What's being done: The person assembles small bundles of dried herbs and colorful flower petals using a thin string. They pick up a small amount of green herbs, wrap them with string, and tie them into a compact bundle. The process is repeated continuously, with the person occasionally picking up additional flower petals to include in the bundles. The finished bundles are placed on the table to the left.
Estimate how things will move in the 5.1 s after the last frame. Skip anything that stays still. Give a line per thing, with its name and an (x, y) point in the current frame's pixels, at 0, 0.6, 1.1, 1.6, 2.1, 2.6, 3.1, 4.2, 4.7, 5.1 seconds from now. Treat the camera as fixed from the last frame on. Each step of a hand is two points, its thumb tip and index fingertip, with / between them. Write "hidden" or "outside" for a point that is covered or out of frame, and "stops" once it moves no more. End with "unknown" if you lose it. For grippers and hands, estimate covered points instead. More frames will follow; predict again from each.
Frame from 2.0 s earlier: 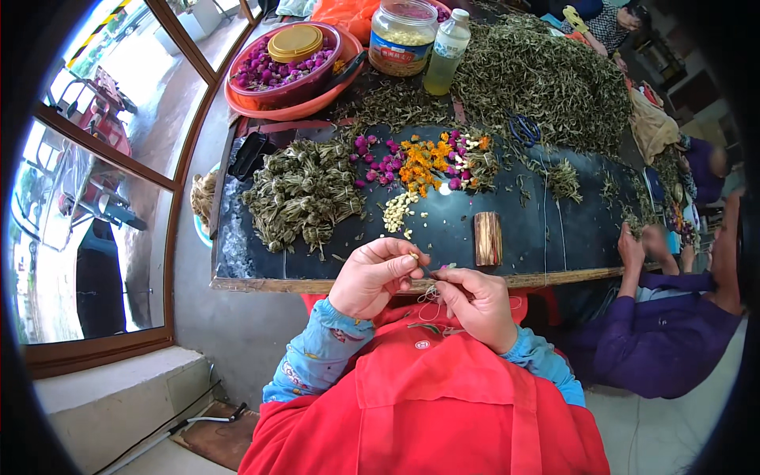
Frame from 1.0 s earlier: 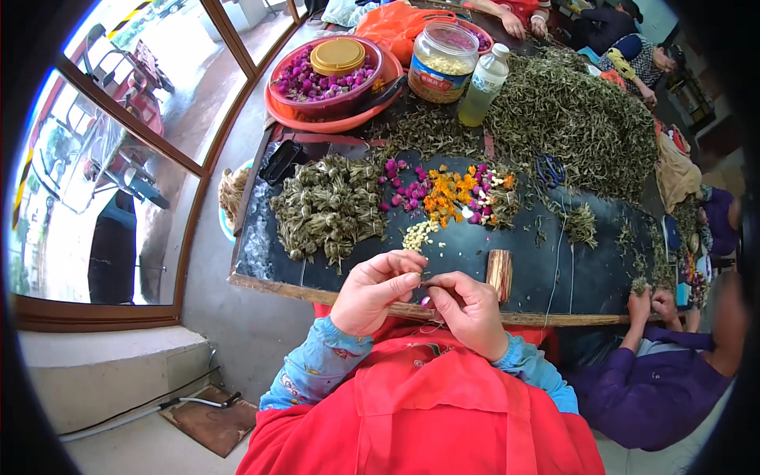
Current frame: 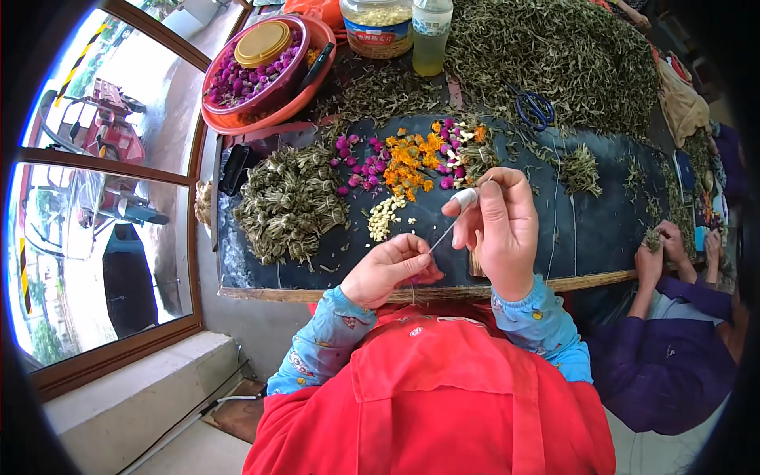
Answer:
dried green herb bundle: hidden hidden hidden hidden hidden hidden hidden (401, 236) (399, 239) (418, 240)
orange dried flower: hidden hidden hidden (404, 197) (410, 233) (418, 240) (421, 258) (421, 262) (418, 263) (424, 257)
purple globe flower: (437, 264) (464, 253) (457, 260) hidden hidden hidden hidden hidden hidden hidden
needle with white thread: (442, 237) (435, 266) (433, 268) (423, 275) (417, 278) (417, 278) (414, 287) stops
left hand: (424, 254)/(429, 250) (386, 240)/(384, 226) (399, 166)/(395, 156) (388, 193)/(391, 192) (400, 240)/(399, 229) (403, 250)/(403, 245) (363, 227)/(373, 216) (396, 247)/(401, 218) (400, 240)/(399, 219) (405, 255)/(413, 222)
right hand: (488, 185)/(479, 181) (495, 261)/(482, 260) (489, 254)/(478, 251) (453, 256)/(445, 252) (431, 260)/(425, 251) (432, 265)/(425, 256) (430, 265)/(425, 264) (429, 271)/(420, 268) (425, 272)/(419, 269) (429, 265)/(425, 263)

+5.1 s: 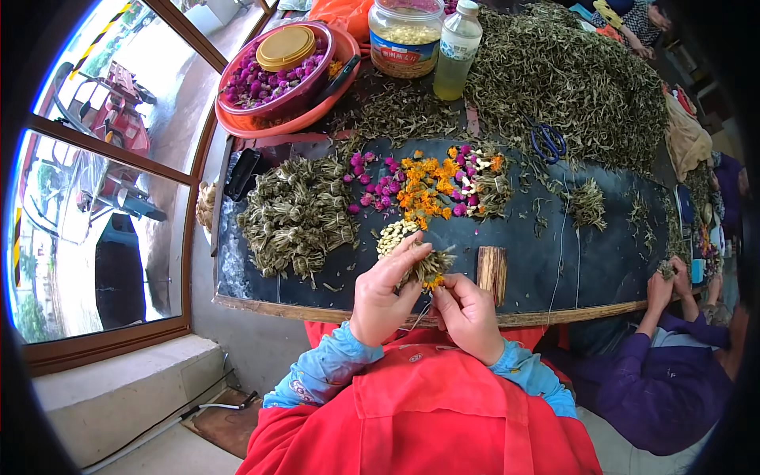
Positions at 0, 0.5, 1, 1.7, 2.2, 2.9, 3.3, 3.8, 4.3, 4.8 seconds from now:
dried green herb bundle: (430, 265) (434, 279) (431, 281) (431, 280) (433, 282) (416, 279) (414, 279) (418, 270) (414, 267) (292, 253)
needle with white thread: (422, 315) (424, 312) (422, 315) (417, 320) (417, 319) (425, 314) (424, 314) (422, 317) (433, 240) (430, 269)
left hand: (414, 279)/(426, 247) (413, 294)/(435, 271) (410, 295)/(431, 272) (417, 275)/(434, 247) (422, 290)/(437, 251) (407, 285)/(421, 254) (410, 287)/(420, 259) (412, 269)/(433, 242) (407, 253)/(428, 266) (282, 238)/(299, 236)
right hand: (437, 291)/(434, 288) (436, 288)/(435, 289) (435, 300)/(436, 298) (430, 292)/(423, 278) (432, 298)/(430, 282) (445, 277)/(449, 265) (436, 283)/(440, 272) (438, 253)/(443, 245) (482, 200)/(475, 192) (615, 300)/(616, 293)

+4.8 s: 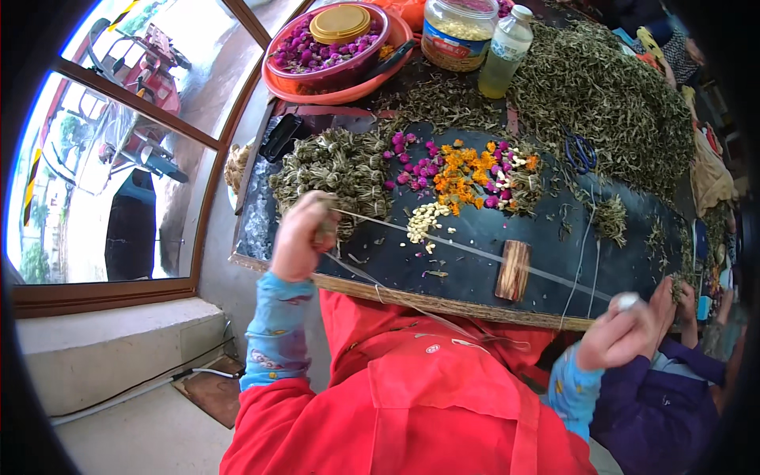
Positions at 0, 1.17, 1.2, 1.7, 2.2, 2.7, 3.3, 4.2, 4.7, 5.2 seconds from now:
dried green herb bundle: (324, 217) (476, 269) (464, 257) (451, 233) (494, 271) (497, 290) (505, 255) (493, 246) stops
needle with white thread: (463, 248) (503, 301) (500, 295) (495, 298) (504, 301) (516, 303) (528, 263) (518, 286) (481, 294) (471, 290)
left hand: (317, 200)/(333, 202) (478, 281)/(472, 274) (474, 268)/(468, 266) (461, 240)/(453, 247) (500, 263)/(496, 281) (503, 284)/(500, 300) (512, 266)/(504, 245) (492, 288)/(494, 284) (472, 281)/(473, 275) (461, 282)/(449, 274)
right hand: (629, 309)/(631, 302) (516, 322)/(515, 318) (522, 323)/(520, 321) (541, 365)/(540, 365) (528, 301)/(527, 279) (541, 301)/(527, 299) (539, 260)/(539, 259) (519, 281)/(517, 279) (482, 301)/(482, 297) (476, 302)/(476, 297)

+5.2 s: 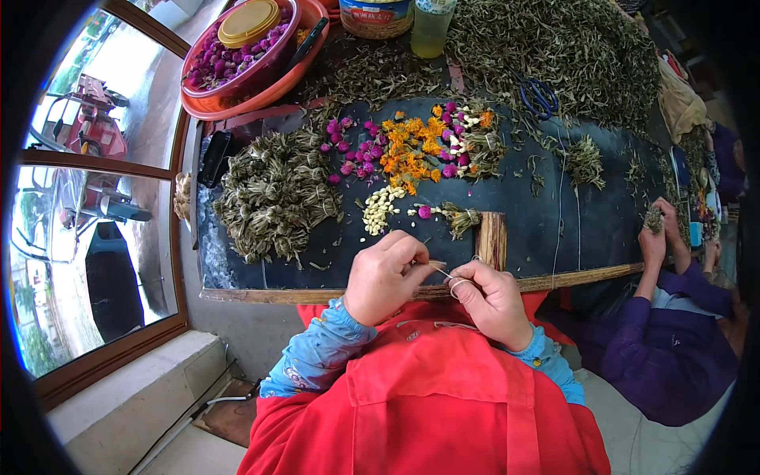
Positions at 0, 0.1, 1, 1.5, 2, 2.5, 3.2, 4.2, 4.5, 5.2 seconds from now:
purple globe flower: hidden hidden hidden hidden hidden hidden hidden (409, 264) (417, 268) (431, 281)
needle with white thread: (445, 273) (442, 275) (419, 284) (508, 316) (525, 319) (516, 304) (457, 278) (420, 273) (424, 277) (446, 298)
left hand: (433, 266)/(418, 261) (425, 271)/(418, 251) (379, 286)/(381, 277) (275, 315)/(270, 311) (344, 194)/(341, 186) (339, 141)/(334, 132) (346, 164)/(346, 149) (401, 270)/(397, 260) (408, 274)/(406, 267) (430, 288)/(425, 282)
right hand: (453, 285)/(452, 280) (452, 284)/(451, 280) (461, 292)/(458, 282) (559, 311)/(563, 299) (546, 309)/(540, 283) (523, 290)/(513, 277) (468, 275)/(456, 267) (430, 286)/(422, 272) (433, 291)/(423, 276) (443, 283)/(444, 269)

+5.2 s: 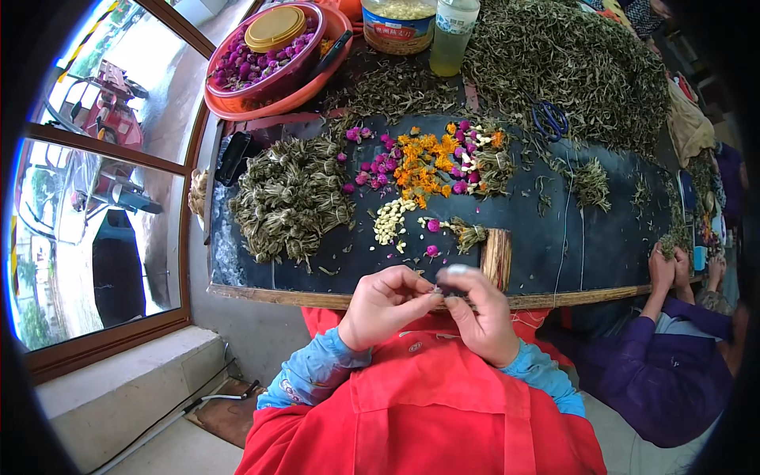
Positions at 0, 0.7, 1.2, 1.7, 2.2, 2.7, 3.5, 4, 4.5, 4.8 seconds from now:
purple globe flower: (436, 291) hidden hidden hidden (443, 293) (442, 294) (579, 399) (563, 410) (549, 419) hidden
needle with white thread: (449, 308) (471, 330) hidden hidden hidden hidden (519, 340) (508, 355) (498, 369) hidden
left hand: (434, 297)/(430, 292) (435, 259)/(438, 248) (390, 221)/(386, 216) (389, 239)/(386, 232) (375, 261)/(365, 258) (378, 267)/(375, 257) (402, 269)/(406, 265) (406, 269)/(410, 263) stops
right hand: (447, 294)/(449, 281) (514, 322)/(509, 314) (493, 291)/(489, 288) (466, 290)/(460, 288) (452, 293)/(449, 292) (448, 296)/(445, 295) (636, 457)/(634, 446) unknown

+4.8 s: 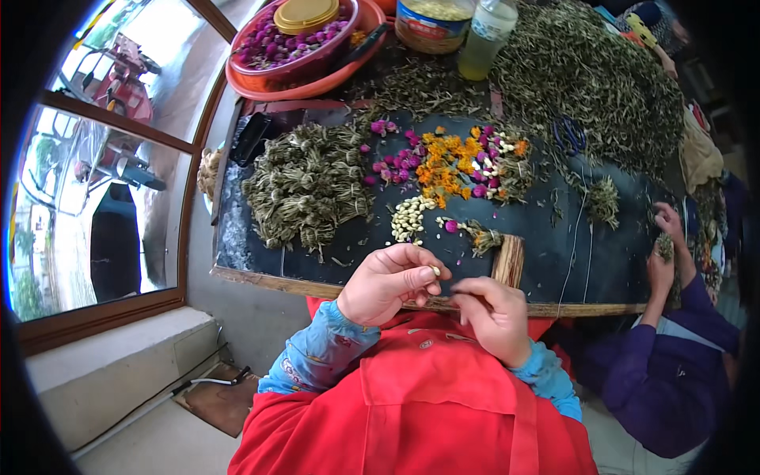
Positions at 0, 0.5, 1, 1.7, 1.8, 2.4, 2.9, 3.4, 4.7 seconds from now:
needle with white thread: hidden hidden hidden (489, 345) (515, 373) (508, 328) (439, 277) (441, 283) (451, 297)
small white flower bud: (436, 271) (429, 269) (436, 280) (481, 336) (492, 350) hidden hidden hidden hidden
small white flower bud: hidden hidden hidden hidden hidden hidden (426, 260) (433, 271) (456, 285)
left hand: (426, 268)/(433, 264) (419, 266)/(425, 263) (431, 277)/(437, 273) (408, 242)/(407, 236) (408, 229)/(405, 223) (408, 233)/(408, 222) (416, 256)/(420, 252) (423, 269)/(428, 264) (443, 285)/(449, 279)
right hand: (460, 298)/(457, 290) (450, 297)/(451, 285) (449, 299)/(452, 282) (529, 336)/(530, 336) (578, 379)/(583, 379) (580, 391)/(570, 405) (449, 291)/(445, 279) (449, 291)/(442, 278) (455, 285)/(464, 272)

